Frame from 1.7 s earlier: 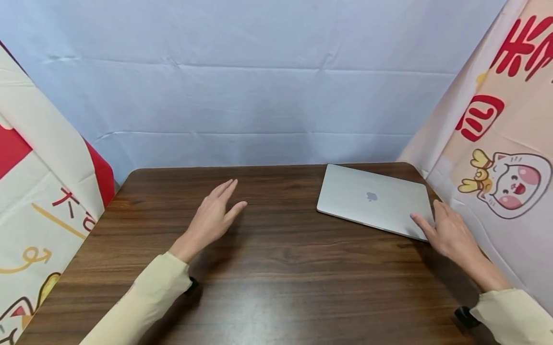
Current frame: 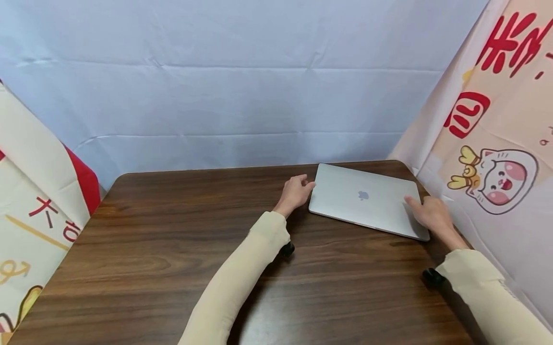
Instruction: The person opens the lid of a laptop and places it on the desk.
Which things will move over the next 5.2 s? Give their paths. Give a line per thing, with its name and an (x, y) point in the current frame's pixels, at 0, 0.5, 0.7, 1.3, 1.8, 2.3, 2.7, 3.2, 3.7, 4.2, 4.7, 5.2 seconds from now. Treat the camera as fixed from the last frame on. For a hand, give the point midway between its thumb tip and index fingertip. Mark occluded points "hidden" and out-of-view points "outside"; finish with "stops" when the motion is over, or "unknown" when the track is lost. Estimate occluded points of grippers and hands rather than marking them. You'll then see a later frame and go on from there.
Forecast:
silver laptop: (366, 198) (366, 198) (366, 199) (366, 199) (366, 198) (360, 201) (350, 202) (333, 211) (315, 220) (298, 230) (286, 239) (279, 247)
left hand: (316, 178) (320, 183) (321, 184) (321, 192) (318, 187) (312, 191) (300, 193) (281, 205) (261, 219) (241, 231) (229, 241) (223, 249)
right hand: (422, 200) (419, 206) (417, 208) (421, 204) (420, 206) (414, 207) (406, 200) (392, 203) (373, 208) (356, 212) (345, 221) (340, 228)

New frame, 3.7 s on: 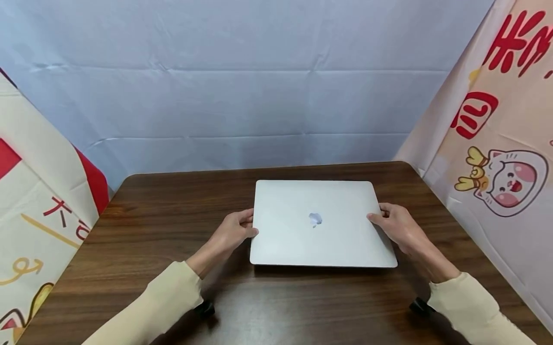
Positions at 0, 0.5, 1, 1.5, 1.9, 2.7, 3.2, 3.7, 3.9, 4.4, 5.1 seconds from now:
silver laptop: (319, 221) (302, 231) (290, 240) (283, 248) (282, 251) (282, 257) stops
left hand: (265, 219) (244, 232) (233, 242) (227, 249) (227, 252) (229, 258) (230, 259) (233, 259) (233, 260) (234, 263) (231, 271)
right hand: (378, 209) (361, 214) (349, 223) (344, 230) (343, 235) (342, 247) (343, 248) (344, 250) (344, 251) (343, 244) (336, 248)

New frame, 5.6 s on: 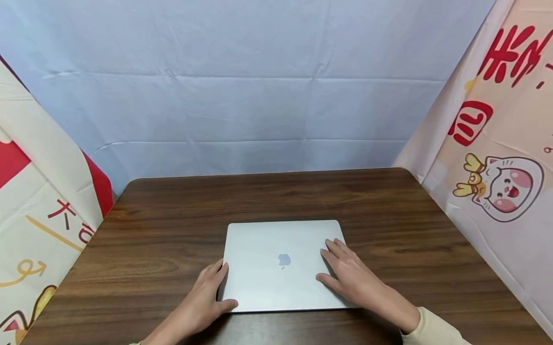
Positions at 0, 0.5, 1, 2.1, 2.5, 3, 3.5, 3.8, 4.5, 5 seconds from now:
right hand: (326, 263) (310, 281) (299, 291) (298, 300) (301, 302) (304, 300) (302, 293) (303, 292) (301, 285) (302, 276)

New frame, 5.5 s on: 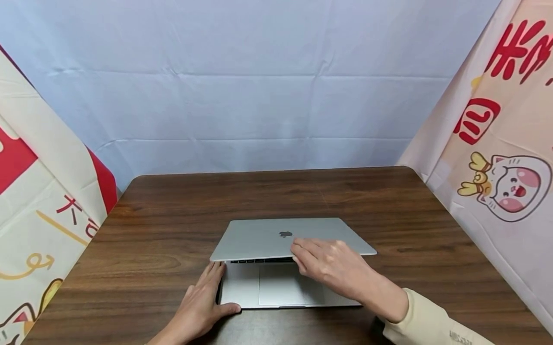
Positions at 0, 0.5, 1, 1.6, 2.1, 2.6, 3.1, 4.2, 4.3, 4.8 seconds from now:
silver laptop: (289, 259) (289, 259) (289, 258) (288, 254) (288, 251) (288, 249) (288, 245) (288, 237) stops
right hand: (302, 252) (304, 232) (302, 216) (302, 208) (301, 204) (300, 199) (298, 189) (296, 173) stops

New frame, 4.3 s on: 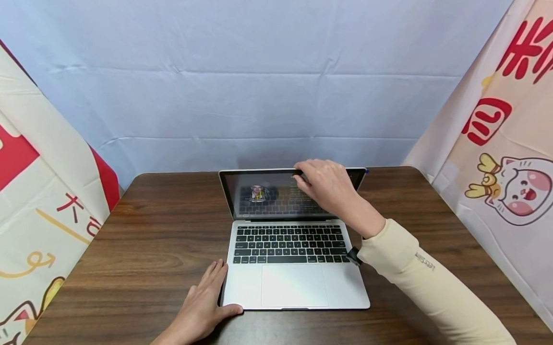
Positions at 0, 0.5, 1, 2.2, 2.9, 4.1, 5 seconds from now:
right hand: (301, 173) (301, 170) (301, 165) (300, 155) (303, 152) (305, 147) (308, 146)

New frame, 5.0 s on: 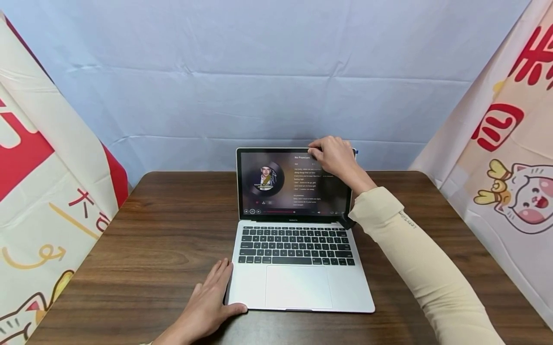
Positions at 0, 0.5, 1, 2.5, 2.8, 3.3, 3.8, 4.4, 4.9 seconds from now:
right hand: (315, 148) (315, 148) (319, 147) (345, 146) (345, 146) (346, 147) (347, 147) (350, 147) (354, 147)

